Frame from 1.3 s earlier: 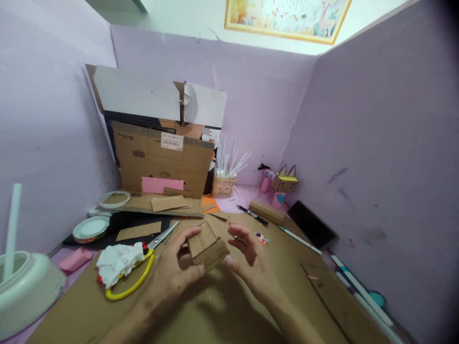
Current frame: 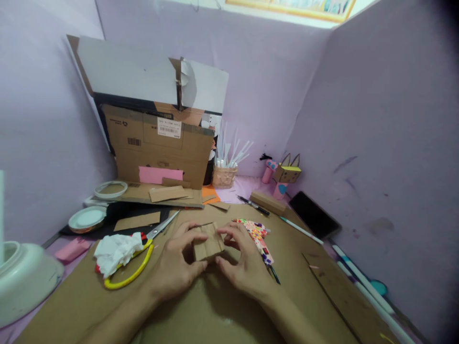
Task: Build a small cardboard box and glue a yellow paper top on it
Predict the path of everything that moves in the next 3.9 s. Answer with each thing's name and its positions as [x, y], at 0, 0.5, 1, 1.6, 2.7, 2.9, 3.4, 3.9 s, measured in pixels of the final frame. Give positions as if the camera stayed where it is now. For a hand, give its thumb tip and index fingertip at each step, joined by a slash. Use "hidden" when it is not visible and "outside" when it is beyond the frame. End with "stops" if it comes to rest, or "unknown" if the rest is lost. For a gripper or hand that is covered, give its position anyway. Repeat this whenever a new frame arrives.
small cardboard box: [208, 243] [214, 247] [215, 247] [215, 251] [208, 245] stops
left hand: [207, 259]/[209, 242] [206, 266]/[204, 223] [216, 271]/[200, 224] [213, 271]/[199, 227] unknown
right hand: [224, 261]/[217, 234] [216, 275]/[217, 225] [217, 277]/[218, 229] [217, 276]/[220, 230] [227, 260]/[217, 256] [227, 260]/[217, 257] [228, 262]/[217, 256] [224, 260]/[215, 256]

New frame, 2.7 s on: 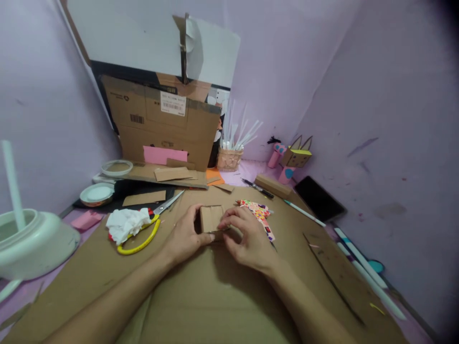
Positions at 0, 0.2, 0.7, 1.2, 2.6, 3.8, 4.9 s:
small cardboard box: [212, 221] [212, 221] [212, 221] [211, 221] [215, 221] [216, 224] [226, 217]
right hand: [230, 235]/[220, 230] [230, 234]/[220, 231] [231, 236]/[220, 231] [227, 235]/[219, 231] [222, 238]/[226, 199] [234, 234]/[229, 235] [228, 231]/[225, 201]

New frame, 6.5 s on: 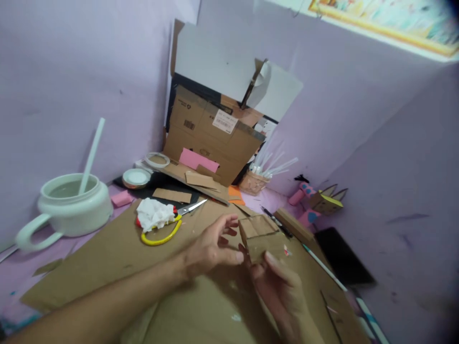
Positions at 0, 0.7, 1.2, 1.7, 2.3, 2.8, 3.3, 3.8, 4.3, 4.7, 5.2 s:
small cardboard box: [258, 239] [245, 231] [245, 253] [235, 264] [243, 255] [242, 264] [228, 235] [221, 225] [226, 235] [228, 239] [228, 240]
colorful patterned glue gun: [286, 250] [286, 250] [286, 250] [286, 250] [286, 250] [286, 250] [286, 250] [284, 236] [272, 250] [267, 256] [265, 258]
left hand: [241, 255]/[239, 218] [238, 250]/[235, 212] [237, 246]/[240, 227] [228, 228]/[221, 242] [247, 243]/[238, 229] [244, 246]/[238, 245] [230, 222]/[220, 218] [223, 213]/[213, 209] [227, 223]/[216, 217] [230, 227]/[218, 219] [231, 230]/[220, 221]
right hand: [266, 252]/[260, 227] [273, 248]/[269, 228] [247, 253]/[256, 229] [239, 261]/[242, 236] [256, 252]/[254, 234] [251, 248]/[245, 247] [284, 241]/[285, 252] [270, 249]/[272, 252] [261, 261]/[251, 250] [257, 266]/[254, 244] [259, 270]/[256, 244]

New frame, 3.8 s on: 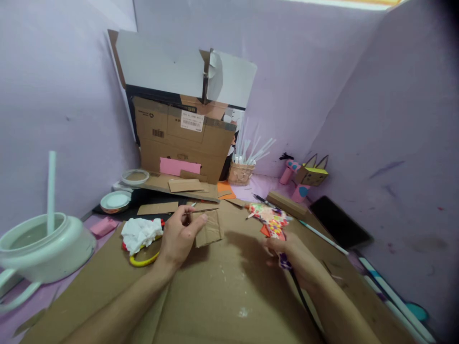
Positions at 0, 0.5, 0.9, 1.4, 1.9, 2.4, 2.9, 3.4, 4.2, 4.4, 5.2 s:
small cardboard box: [207, 227] [215, 236] [218, 239] [217, 240] [216, 241] [218, 241] stops
colorful patterned glue gun: [271, 221] [261, 238] [260, 245] [257, 248] [254, 250] [255, 248] [257, 247] [270, 234] [272, 217] [268, 220] [256, 238]
left hand: [205, 215]/[197, 213] [212, 224]/[202, 220] [216, 227]/[204, 222] [218, 230]/[207, 224] [219, 231]/[208, 225] [219, 231]/[208, 224] [218, 230]/[207, 225] [220, 232]/[211, 221] [224, 231]/[219, 225] [220, 232]/[218, 226] [221, 235]/[208, 217]
right hand: [260, 238]/[264, 239] [249, 253]/[242, 244] [251, 259]/[245, 237] [253, 262]/[245, 237] [255, 267]/[244, 235] [251, 260]/[247, 231] [253, 261]/[248, 231] [259, 247]/[256, 240] [269, 222]/[263, 222] [271, 233]/[262, 223] [251, 259]/[244, 228]

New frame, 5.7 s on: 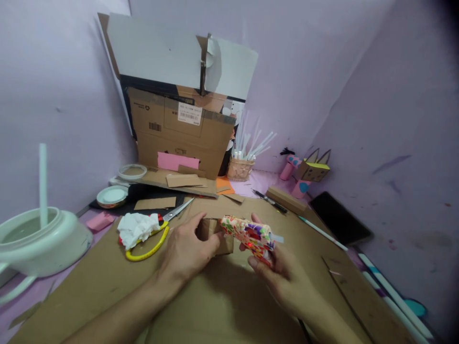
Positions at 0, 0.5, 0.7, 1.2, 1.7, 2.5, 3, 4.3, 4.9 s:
small cardboard box: [217, 237] [216, 235] [215, 235] [216, 232] [221, 230] [237, 254] [239, 259] [236, 238] [242, 231]
colorful patterned glue gun: [252, 235] [253, 234] [254, 233] [265, 224] [260, 219] stops
left hand: [218, 231]/[206, 213] [217, 230]/[205, 213] [215, 230]/[205, 213] [214, 228]/[204, 212] [221, 233]/[210, 209] [233, 247]/[237, 232] [229, 254]/[235, 243] [221, 233]/[215, 232] [199, 218]/[192, 210]
right hand: [247, 256]/[238, 235] [248, 255]/[240, 241] [248, 254]/[241, 244] [256, 243]/[253, 232] [260, 223]/[260, 231] [244, 255]/[244, 236] [241, 258]/[246, 243] [247, 256]/[250, 215] [241, 245]/[250, 212]

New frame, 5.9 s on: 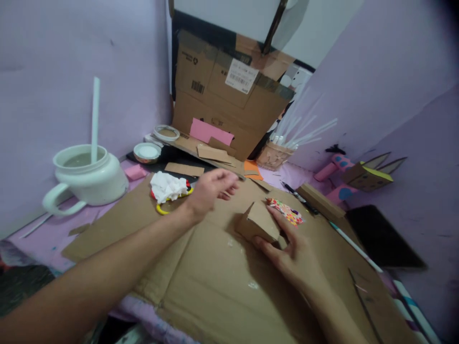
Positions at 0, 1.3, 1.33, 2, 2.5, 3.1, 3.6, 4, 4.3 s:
small cardboard box: [257, 225] [259, 223] [259, 223] [260, 223] [261, 224] [268, 230] [261, 225] [260, 227] [260, 229]
crumpled white tissue: [167, 186] hidden hidden [179, 167] [179, 172] [179, 180] stops
left hand: [235, 175]/[237, 178] [188, 167]/[183, 173] [190, 166]/[183, 173] [187, 164]/[174, 165] [196, 160]/[195, 163] [232, 193]/[226, 196] [248, 239]/[259, 203] [241, 238]/[258, 212] [238, 238]/[257, 214]
right hand: [260, 235]/[267, 207] [261, 236]/[268, 207] [261, 235]/[268, 207] [258, 235]/[272, 207] [267, 232]/[274, 209] [288, 228]/[273, 211] [264, 241]/[270, 211] [264, 244]/[270, 217] [265, 246]/[271, 220]

